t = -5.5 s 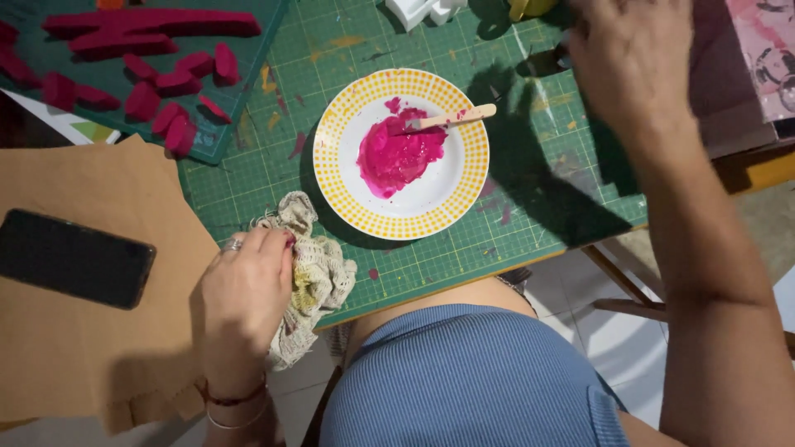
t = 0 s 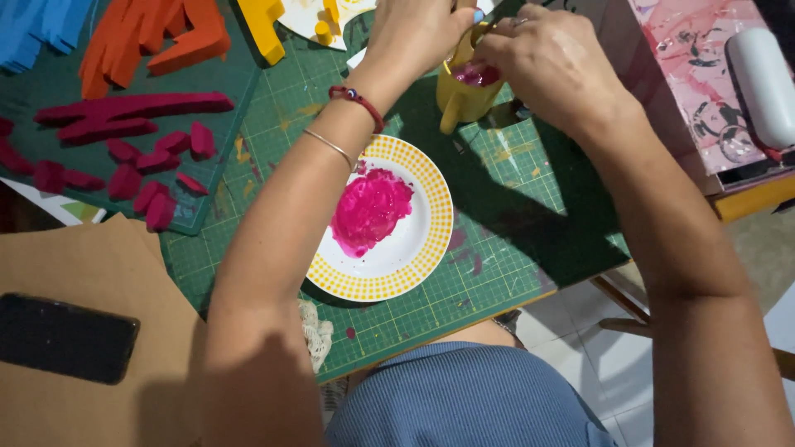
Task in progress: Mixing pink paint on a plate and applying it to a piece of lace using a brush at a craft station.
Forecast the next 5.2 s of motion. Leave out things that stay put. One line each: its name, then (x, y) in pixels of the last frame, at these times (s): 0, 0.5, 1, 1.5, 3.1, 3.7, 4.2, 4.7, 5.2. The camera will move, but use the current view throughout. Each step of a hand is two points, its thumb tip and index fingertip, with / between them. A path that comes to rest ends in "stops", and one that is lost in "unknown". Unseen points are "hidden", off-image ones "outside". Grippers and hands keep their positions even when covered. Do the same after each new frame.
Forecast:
wide flat brush with wooden handle: hidden hidden hidden hidden hidden hidden (493, 35) (544, 47) (554, 44)
small paint-stained wooden brush: hidden hidden hidden hidden (484, 63) (501, 72) stops
thin black paintbrushes: hidden hidden (490, 15) hidden hidden (500, 51) hidden hidden hidden
right hand: (488, 67)/(498, 60) (498, 42)/(502, 46) (478, 53)/(495, 63) (495, 55)/(497, 59) (513, 44)/(507, 40) (524, 63)/(523, 53) (506, 26)/(519, 24) (536, 59)/(542, 38) (557, 52)/(559, 26)

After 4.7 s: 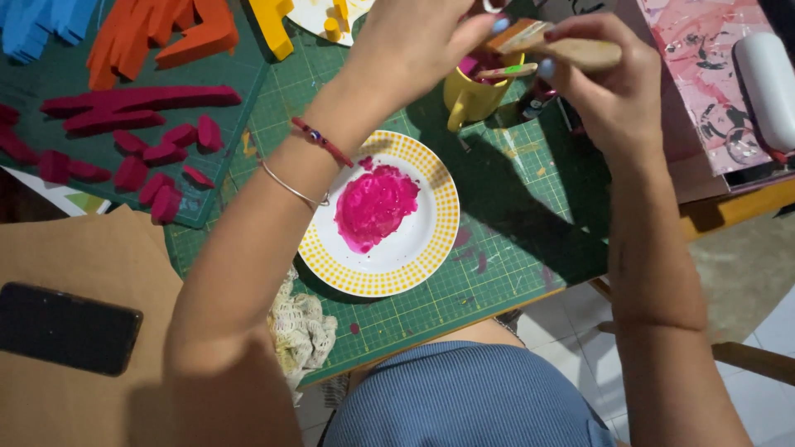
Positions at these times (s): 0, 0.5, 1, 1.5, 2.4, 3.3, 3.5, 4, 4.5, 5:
wide flat brush with wooden handle: (553, 47) (563, 44) (503, 38) (512, 39) (543, 24) (536, 28) stops
right hand: (545, 59)/(552, 38) (566, 52)/(568, 27) (483, 56)/(508, 65) (515, 45)/(508, 30) (534, 26)/outside stops

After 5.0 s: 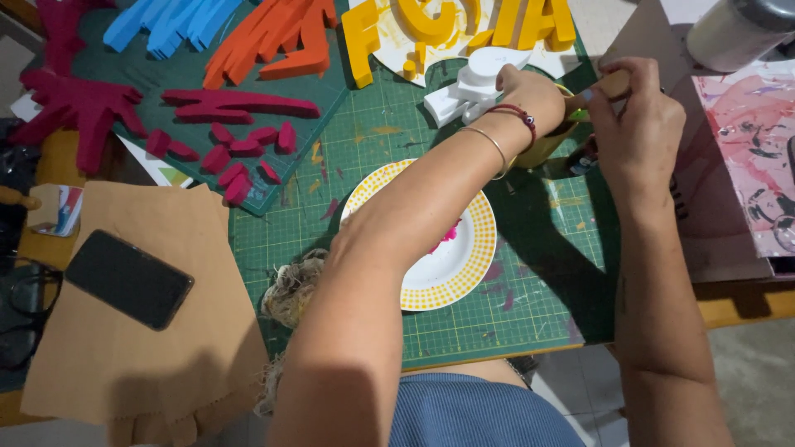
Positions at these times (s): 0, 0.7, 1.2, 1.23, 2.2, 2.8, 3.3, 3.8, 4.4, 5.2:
wide flat brush with wooden handle: (594, 92) (594, 91) (593, 92) (593, 93) (608, 97) stops
left hand: (533, 124)/(539, 111) (540, 120)/(543, 110) (536, 120)/(540, 114) (539, 117)/(541, 113) (541, 112)/(531, 105) (535, 112)/(533, 106) stops
right hand: (592, 88)/(610, 70) (595, 89)/(610, 70) (597, 90)/(612, 68) (597, 90)/(612, 68) (644, 75)/(653, 71) (641, 74)/(649, 73) (642, 76)/(651, 80) (643, 76)/(649, 77) (643, 78)/(653, 79) (648, 80)/(656, 76)

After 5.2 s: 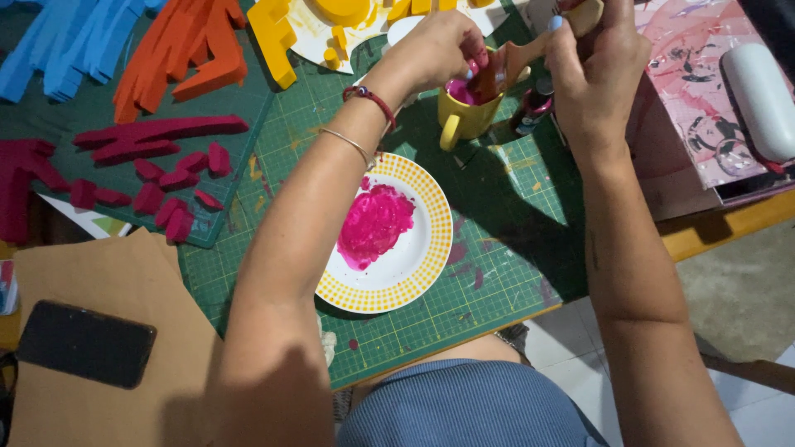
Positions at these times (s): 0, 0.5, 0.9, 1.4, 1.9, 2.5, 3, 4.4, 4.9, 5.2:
wide flat brush with wooden handle: (532, 50) (532, 51) (533, 52) (532, 50) (527, 53) (530, 52) (529, 54) (540, 49) (549, 45) (552, 43)
left hand: (466, 71)/(483, 66) (461, 67)/(470, 73) (470, 89)/(485, 71) (485, 85)/(489, 72) (488, 85)/(487, 71) (476, 86)/(489, 70) (477, 90)/(493, 67) (476, 63)/(482, 73) (483, 60)/(485, 72) (476, 63)/(495, 65)
right hand: (565, 25)/(572, 19) (564, 23)/(574, 20) (566, 24)/(572, 11) (565, 24)/(569, 11) (563, 24)/(566, 9) (563, 25)/(567, 13) (563, 27)/(568, 11) (575, 14)/(583, 3) (589, 8)/outside (589, 9)/(595, 1)

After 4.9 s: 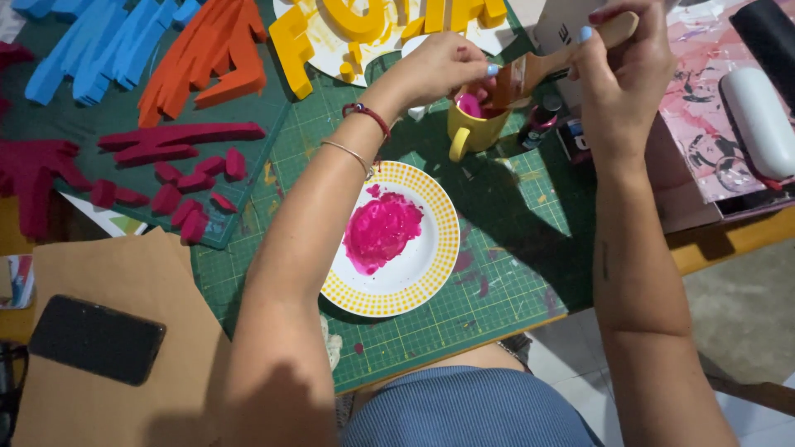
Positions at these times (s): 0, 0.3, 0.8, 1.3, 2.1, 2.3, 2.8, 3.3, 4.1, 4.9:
wide flat brush with wooden handle: (553, 62) (556, 61) (561, 55) (555, 53) (544, 60) (512, 104) (504, 111) (497, 95) (517, 67) (519, 77)
left hand: (490, 76)/(492, 87) (484, 79)/(502, 80) (486, 50)/(479, 78) (496, 70)/(493, 71) (473, 64)/(488, 74) (465, 54)/(492, 61) (477, 59)/(497, 66) (467, 43)/(481, 42) (474, 75)/(497, 75) (485, 73)/(505, 77)
right hand: (591, 29)/(598, 22) (590, 30)/(596, 24) (624, 15)/outside (616, 19)/(616, 8) (596, 52)/(587, 44) (549, 144)/(539, 127) (527, 151)/(523, 136) (507, 74)/(508, 66) (548, 60)/(533, 53) (561, 80)/(550, 68)

